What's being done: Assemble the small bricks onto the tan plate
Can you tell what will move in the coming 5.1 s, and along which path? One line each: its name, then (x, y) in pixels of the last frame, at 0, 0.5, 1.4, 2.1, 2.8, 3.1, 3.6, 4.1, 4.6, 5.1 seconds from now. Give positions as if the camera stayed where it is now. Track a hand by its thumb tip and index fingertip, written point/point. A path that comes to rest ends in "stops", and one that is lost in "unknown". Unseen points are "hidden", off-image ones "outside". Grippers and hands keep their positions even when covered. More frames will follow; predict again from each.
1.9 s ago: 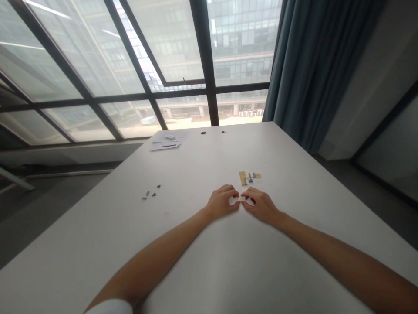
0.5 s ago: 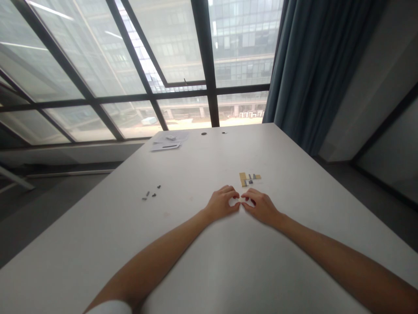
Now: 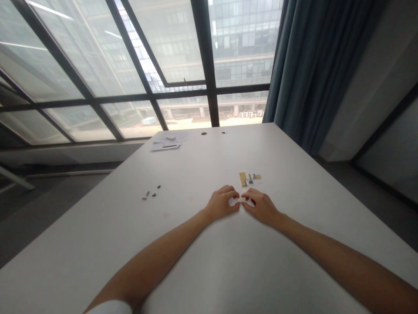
small cream brick: (241, 200) (241, 200) (241, 200) (241, 199) (260, 177) (257, 181) stops
left hand: (238, 202)/(239, 200) (238, 202)/(239, 200) (237, 202)/(239, 200) (238, 201)/(239, 198) (234, 194)/(237, 194) stops
right hand: (244, 202)/(241, 200) (243, 202)/(241, 199) (244, 202)/(241, 199) (244, 201)/(241, 198) (261, 178)/(261, 176) (259, 183)/(258, 182) (261, 184)/(260, 182) (261, 183)/(262, 184) (261, 183)/(261, 184) (265, 179)/(264, 183)

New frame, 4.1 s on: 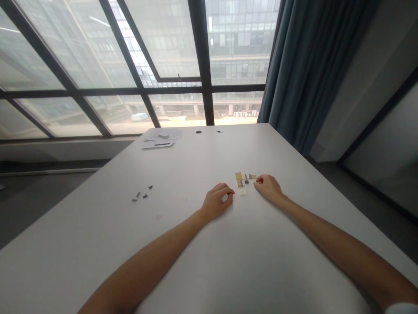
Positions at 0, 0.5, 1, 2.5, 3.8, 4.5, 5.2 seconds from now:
left hand: (230, 195)/(235, 196) (230, 194)/(235, 194) (229, 194)/(234, 195) (228, 194)/(232, 194) (221, 181)/(224, 180) (137, 193)/(139, 187) (132, 206)/(135, 205)
right hand: (256, 183)/(257, 184) (256, 183)/(257, 184) (260, 180)/(259, 183) (239, 211)/(241, 217) stops

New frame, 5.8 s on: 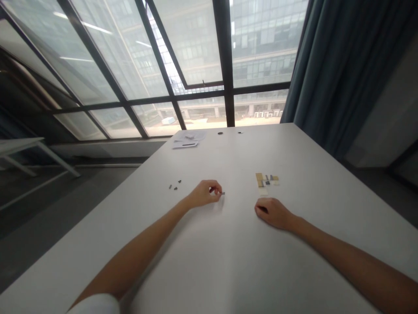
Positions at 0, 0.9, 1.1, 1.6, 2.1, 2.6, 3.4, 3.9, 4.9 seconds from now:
small gray brick: (223, 194) (255, 200) stops
left hand: (217, 195)/(220, 195) (250, 204)/(252, 202) (250, 203)/(252, 201) stops
right hand: (258, 208)/(261, 216) (258, 202)/(257, 204) stops

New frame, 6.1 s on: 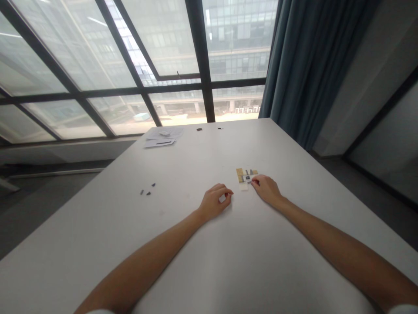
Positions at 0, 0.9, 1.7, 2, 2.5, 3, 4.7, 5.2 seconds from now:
small gray brick: (142, 192) (142, 192) (142, 192) (142, 192) (142, 192) (142, 192) (140, 196) (192, 175)
left hand: (229, 196)/(233, 196) (229, 195)/(233, 196) (230, 198)/(230, 201) (230, 197)/(231, 201) (231, 197)/(231, 201) (230, 198)/(231, 201) (154, 189)/(145, 187) (194, 175)/(194, 175)
right hand: (253, 182)/(253, 185) (251, 182)/(255, 186) (240, 213)/(248, 214) (240, 213)/(247, 215) (240, 215)/(247, 215) (240, 215)/(247, 215) (241, 214)/(248, 216) (240, 210)/(246, 213)

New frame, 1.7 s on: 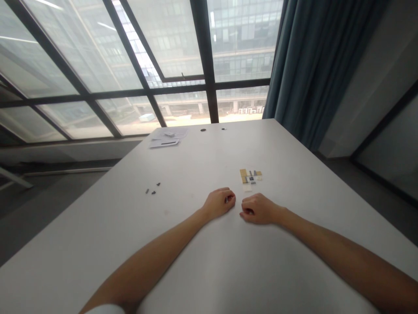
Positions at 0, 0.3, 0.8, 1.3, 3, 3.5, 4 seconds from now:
small gray brick: (147, 191) (147, 191) (147, 191) (147, 191) (146, 194) (197, 175) (238, 199)
left hand: (234, 198)/(234, 202) (234, 198)/(234, 201) (234, 198)/(234, 201) (234, 198)/(235, 201) (159, 188)/(150, 186) (198, 175)/(198, 174) (236, 201)/(235, 200)
right hand: (244, 214)/(251, 215) (244, 214)/(251, 216) (244, 215)/(251, 216) (244, 216)/(251, 216) (244, 215)/(252, 217) (243, 211)/(249, 214) (241, 201)/(240, 200)

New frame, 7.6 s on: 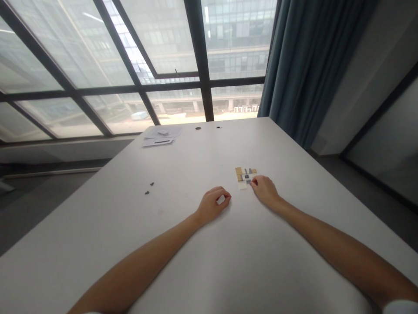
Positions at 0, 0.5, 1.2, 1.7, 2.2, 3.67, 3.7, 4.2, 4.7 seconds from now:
left hand: (228, 198)/(230, 199) (228, 198)/(230, 199) (228, 198)/(230, 200) (226, 197)/(228, 199) (225, 200)/(228, 202) (173, 169)/(172, 168) (169, 171)/(168, 169) (157, 187)/(148, 185) unknown
right hand: (252, 183)/(253, 187) (252, 182)/(253, 187) (251, 182)/(253, 186) (238, 205)/(242, 210) (239, 217)/(242, 218) stops

